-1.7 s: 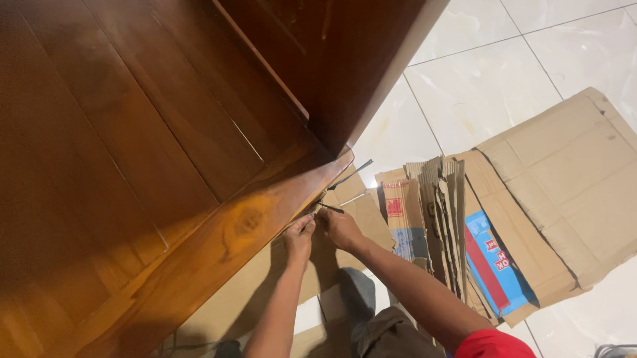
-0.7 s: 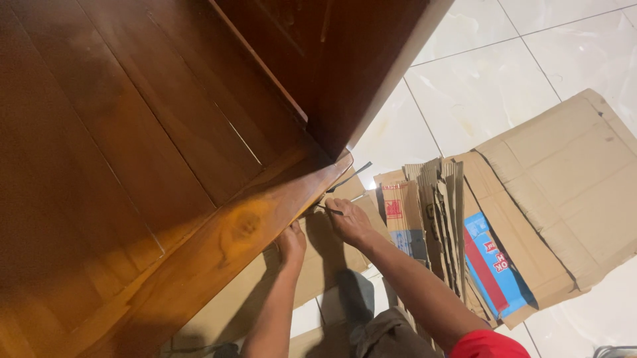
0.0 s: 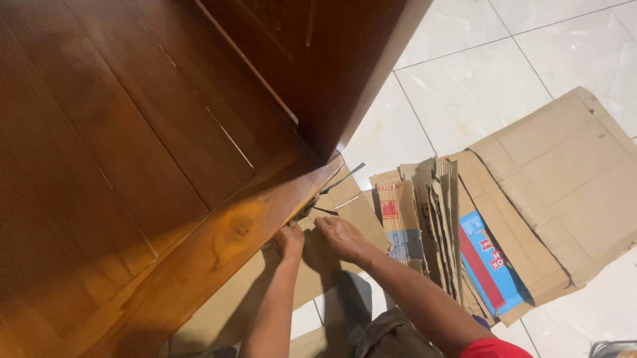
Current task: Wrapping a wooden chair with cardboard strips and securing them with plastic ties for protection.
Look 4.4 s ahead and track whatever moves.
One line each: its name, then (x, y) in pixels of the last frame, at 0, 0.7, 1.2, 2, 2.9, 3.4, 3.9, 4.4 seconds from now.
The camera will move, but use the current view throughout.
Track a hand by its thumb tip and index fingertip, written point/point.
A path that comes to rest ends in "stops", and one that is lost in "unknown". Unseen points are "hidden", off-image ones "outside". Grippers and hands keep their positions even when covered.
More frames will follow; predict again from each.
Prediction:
left hand: (293, 222)/(290, 228) (287, 221)/(282, 221) (314, 229)/(314, 229) (313, 236)/(312, 230) (300, 214)/(299, 215) (305, 212)/(302, 216) (306, 214)/(302, 214) (305, 221)/(303, 216)
right hand: (323, 231)/(318, 225) (327, 229)/(317, 219) (327, 241)/(320, 227) (313, 221)/(314, 217) (315, 223)/(314, 218) (311, 218)/(314, 213) (310, 223)/(311, 219) (310, 228)/(311, 220)

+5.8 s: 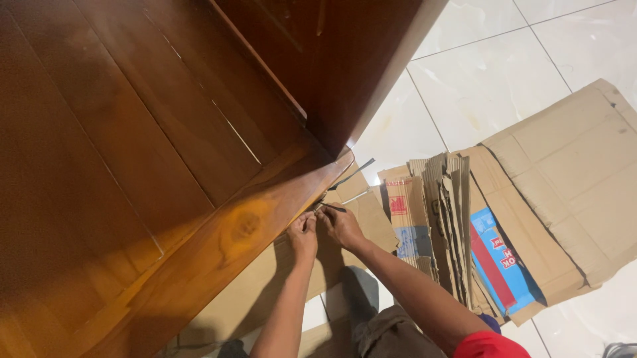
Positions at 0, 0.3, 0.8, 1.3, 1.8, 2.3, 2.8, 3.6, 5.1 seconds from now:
left hand: (313, 219)/(313, 213) (314, 218)/(315, 212) (313, 216)/(315, 213) (313, 215)/(313, 214) (309, 214)/(306, 215) (301, 218)/(307, 215) (302, 219)/(298, 215) (311, 221)/(313, 213) (305, 220)/(308, 222)
right hand: (319, 217)/(319, 214) (320, 218)/(319, 216) (319, 219)/(320, 220) (321, 220)/(322, 220) (324, 218)/(324, 217) (329, 213)/(330, 213) (328, 230)/(326, 222) (317, 218)/(318, 216) (317, 215)/(320, 214)

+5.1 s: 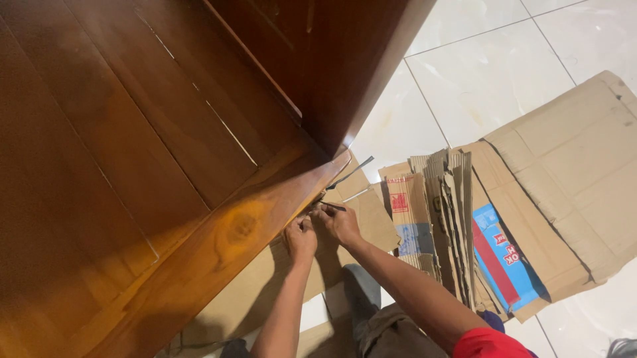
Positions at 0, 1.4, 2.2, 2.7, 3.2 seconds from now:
thin plastic tie string: (314, 215) (314, 218) (315, 217) (304, 222) (295, 232)
left hand: (304, 220)/(307, 222) (319, 229)/(320, 224) (316, 214)/(315, 214) (314, 242)/(312, 237) (280, 260)/(281, 254)
right hand: (316, 215)/(319, 213) (319, 219)/(319, 220) (319, 223)/(320, 224) (331, 249)/(330, 245) (352, 252)/(354, 251)

